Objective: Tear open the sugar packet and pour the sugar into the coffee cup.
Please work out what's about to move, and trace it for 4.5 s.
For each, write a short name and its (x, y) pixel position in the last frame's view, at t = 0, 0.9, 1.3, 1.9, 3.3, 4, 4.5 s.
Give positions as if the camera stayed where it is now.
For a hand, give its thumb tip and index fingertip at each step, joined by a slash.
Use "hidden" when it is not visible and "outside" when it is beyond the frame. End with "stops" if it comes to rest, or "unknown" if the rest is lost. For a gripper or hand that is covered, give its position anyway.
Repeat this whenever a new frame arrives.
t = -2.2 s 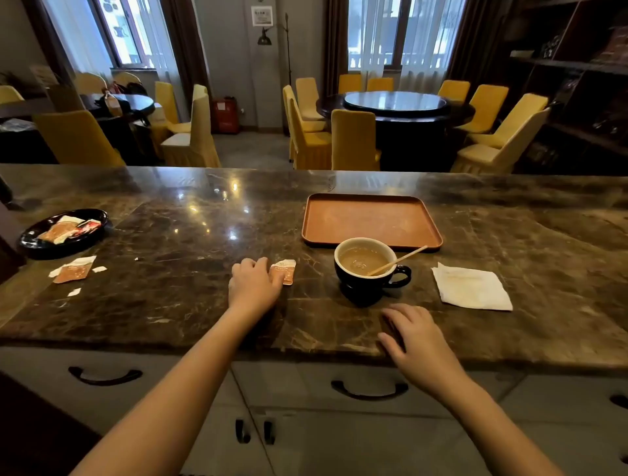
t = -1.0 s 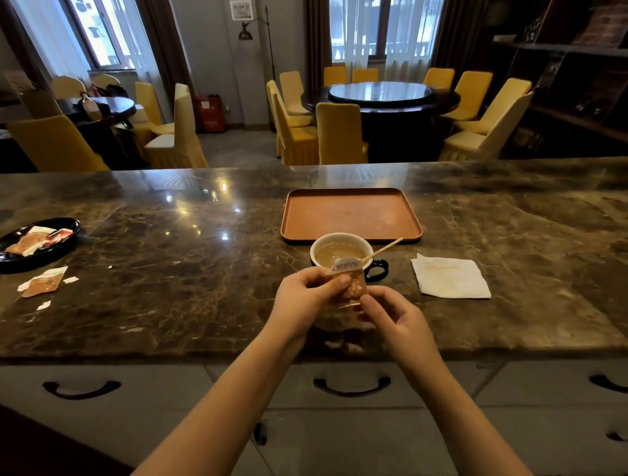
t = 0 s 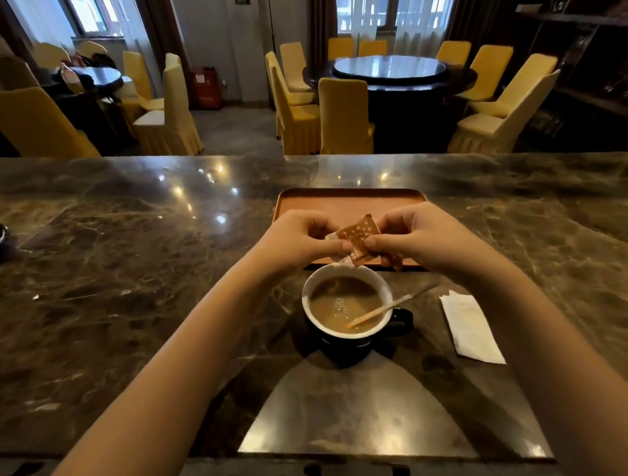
left hand: (350, 248)/(348, 244) (346, 254)/(341, 255) (350, 260)/(347, 253) (349, 254)/(348, 253) (347, 254)/(343, 257) (348, 255)/(347, 256) (347, 253)/(349, 253)
right hand: (362, 241)/(360, 242) (353, 246)/(350, 246) (352, 245)/(351, 245) (350, 251)/(346, 242) stops

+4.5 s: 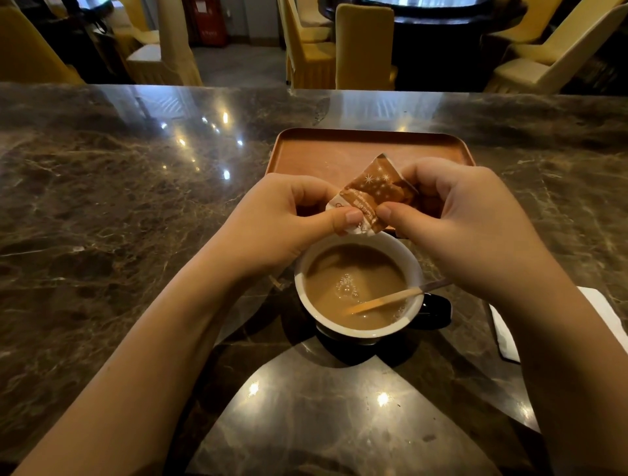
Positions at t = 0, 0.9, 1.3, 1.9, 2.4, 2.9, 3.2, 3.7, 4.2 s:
orange and white sugar packet: (373, 194) (372, 191) (374, 190) (388, 209) (429, 235) (389, 385) (283, 459) (279, 429) (231, 342)
wooden stirring stick: (404, 294) (404, 294) (404, 294) (404, 294) (404, 294) (404, 294) (408, 294) (413, 293) (419, 293)
left hand: (363, 213)/(365, 214) (364, 223)/(358, 188) (367, 222)/(347, 191) (373, 207)/(367, 195) (402, 271)/(416, 257) (317, 344)/(334, 333) (252, 348)/(275, 308) (262, 316)/(281, 307) (230, 303)/(234, 292)
right hand: (370, 207)/(364, 196) (369, 205)/(361, 189) (372, 201)/(364, 188) (385, 182)/(376, 177) (449, 220)/(442, 202) unknown

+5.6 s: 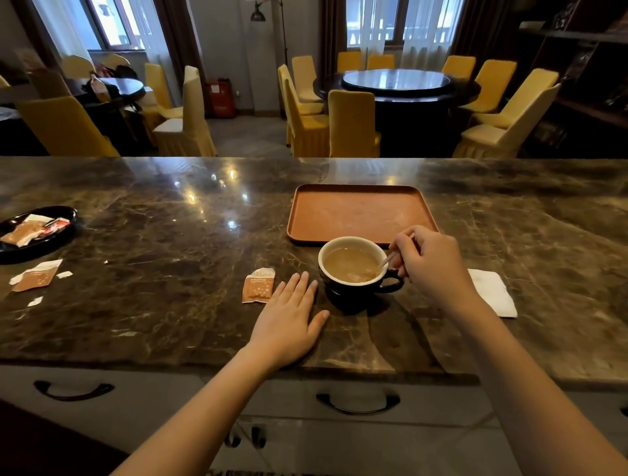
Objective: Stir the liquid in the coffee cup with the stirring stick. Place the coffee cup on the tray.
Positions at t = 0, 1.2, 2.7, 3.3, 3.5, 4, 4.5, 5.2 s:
wooden stirring stick: (389, 259) (379, 260) (400, 246) (424, 249) (433, 250) (514, 285) (493, 325) (481, 304)
right hand: (398, 232)/(390, 243) (384, 241)/(374, 253) (414, 225)/(405, 229) (444, 228)/(427, 239) (463, 227)/(443, 238) (551, 282)/(528, 278) (480, 344)/(482, 330) (437, 309)/(437, 294)

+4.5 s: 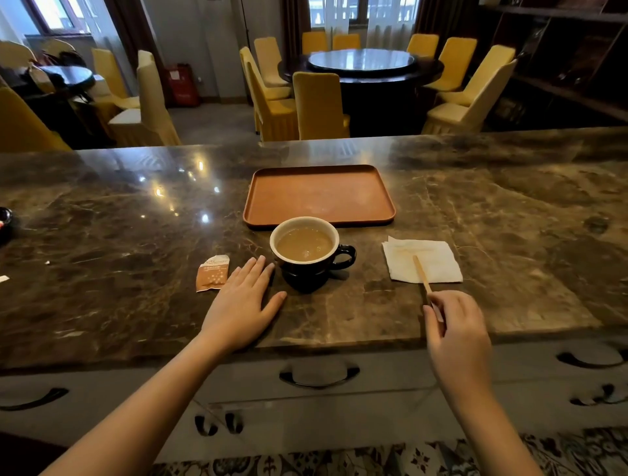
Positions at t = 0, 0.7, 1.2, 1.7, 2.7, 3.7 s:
wooden stirring stick: (428, 289) (410, 268) (411, 279) stops
dark coffee cup with white interior: (305, 250) (305, 250) (305, 250) (306, 249) (310, 190) (310, 182)
right hand: (426, 309)/(428, 296) (384, 280)/(385, 265) (337, 243)/(336, 255) (341, 243)/(335, 257) (341, 184)/(338, 196) (337, 179)/(336, 190)

